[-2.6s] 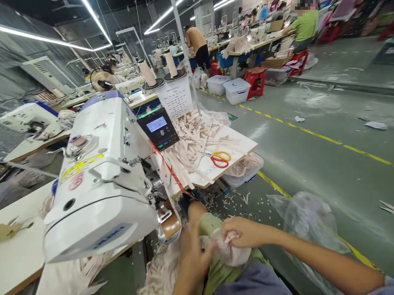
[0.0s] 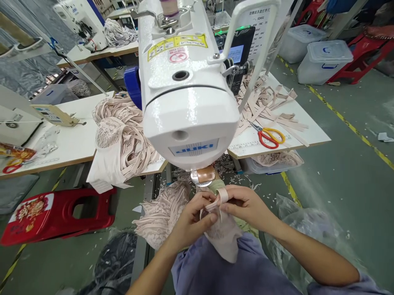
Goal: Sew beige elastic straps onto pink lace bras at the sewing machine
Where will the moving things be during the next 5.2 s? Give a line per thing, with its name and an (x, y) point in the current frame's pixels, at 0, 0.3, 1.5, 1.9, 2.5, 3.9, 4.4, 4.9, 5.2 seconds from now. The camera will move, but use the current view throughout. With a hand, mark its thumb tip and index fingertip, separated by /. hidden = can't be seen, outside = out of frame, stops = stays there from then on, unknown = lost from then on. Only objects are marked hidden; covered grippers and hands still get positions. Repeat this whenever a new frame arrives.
pink lace bra: (223, 232) (222, 217) (216, 212) (216, 215) (213, 207) (221, 187) (223, 191) (222, 191) (212, 190)
beige elastic strap: (222, 196) (219, 173) hidden hidden hidden hidden hidden hidden hidden
left hand: (218, 215)/(216, 217) (209, 198)/(213, 191) (204, 183)/(210, 181) (202, 183)/(208, 180) (194, 189)/(198, 185) (210, 190)/(205, 176) (211, 191)/(209, 176) (206, 194)/(204, 178) (187, 186)/(181, 175)
right hand: (218, 205)/(213, 206) (216, 181)/(212, 182) unknown

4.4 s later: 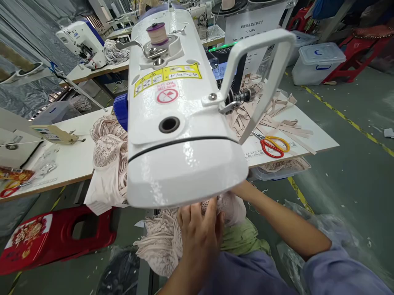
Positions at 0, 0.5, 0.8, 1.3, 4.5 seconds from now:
pink lace bra: (229, 210) (228, 210) (217, 210) (215, 211) (202, 211)
left hand: (215, 210)/(213, 193) (210, 213)/(207, 196) (189, 206)/(182, 193) (191, 206)/(182, 190) unknown

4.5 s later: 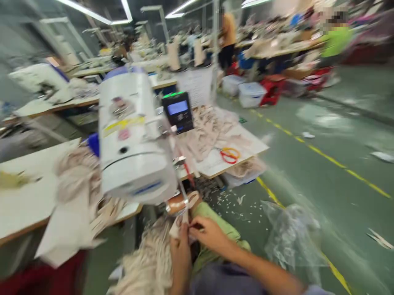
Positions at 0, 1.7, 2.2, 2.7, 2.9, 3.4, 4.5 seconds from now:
pink lace bra: (179, 226) (183, 219) (177, 229) (182, 230) (182, 231) (182, 228) (164, 227)
beige elastic strap: (192, 201) hidden hidden (196, 217) (197, 225) (203, 223) (184, 197)
right hand: (182, 232)/(183, 235) (189, 242)/(187, 237) (193, 238)/(188, 242) (203, 229)/(203, 227) (204, 228)/(202, 231) (197, 229)/(196, 231) (186, 207)/(187, 210)

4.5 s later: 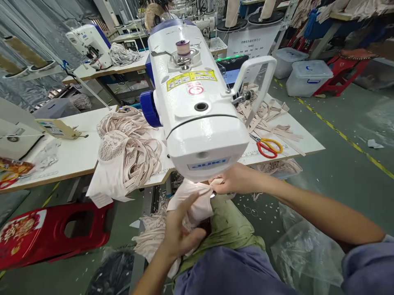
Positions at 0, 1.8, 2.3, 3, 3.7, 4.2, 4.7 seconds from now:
pink lace bra: (192, 203) (187, 205) (178, 221) (187, 208) (189, 202) (229, 220) (211, 218)
beige elastic strap: (215, 180) hidden hidden hidden hidden (233, 192) (226, 202)
left hand: (197, 229)/(191, 189) (204, 209)/(206, 188) (208, 206)/(200, 186) (206, 207)/(200, 185) (204, 207)/(189, 188) (227, 248)/(232, 224) (207, 206)/(208, 219)
right hand: (216, 191)/(217, 194) (210, 172)/(207, 164) unknown

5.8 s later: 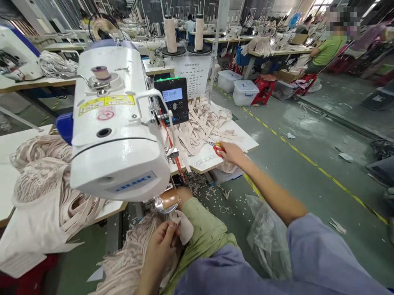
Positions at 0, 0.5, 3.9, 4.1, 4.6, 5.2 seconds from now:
pink lace bra: (181, 226) (180, 225) (154, 224) (154, 224) (149, 239) (149, 227)
red and yellow scissors: (225, 182) (230, 214) (214, 144) stops
left hand: (176, 221)/(177, 234) (173, 217)/(178, 226) (177, 224)/(169, 201) (176, 223)/(168, 201) (175, 225)/(166, 203) (171, 229)/(166, 206)

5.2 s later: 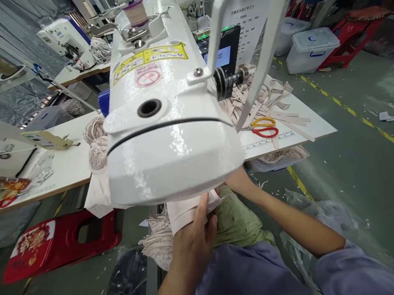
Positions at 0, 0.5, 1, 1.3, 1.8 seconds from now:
pink lace bra: (187, 210) (186, 208) (190, 204) (195, 200) (240, 221)
left hand: (207, 216)/(202, 192) (210, 213)/(206, 190) (211, 212)/(195, 189) (207, 211)/(185, 189) (231, 248)/(223, 216)
right hand: (206, 166)/(206, 164) (213, 165)/(213, 164) (213, 170)/(211, 169) (210, 177)/(210, 173) (233, 203)/(232, 209)

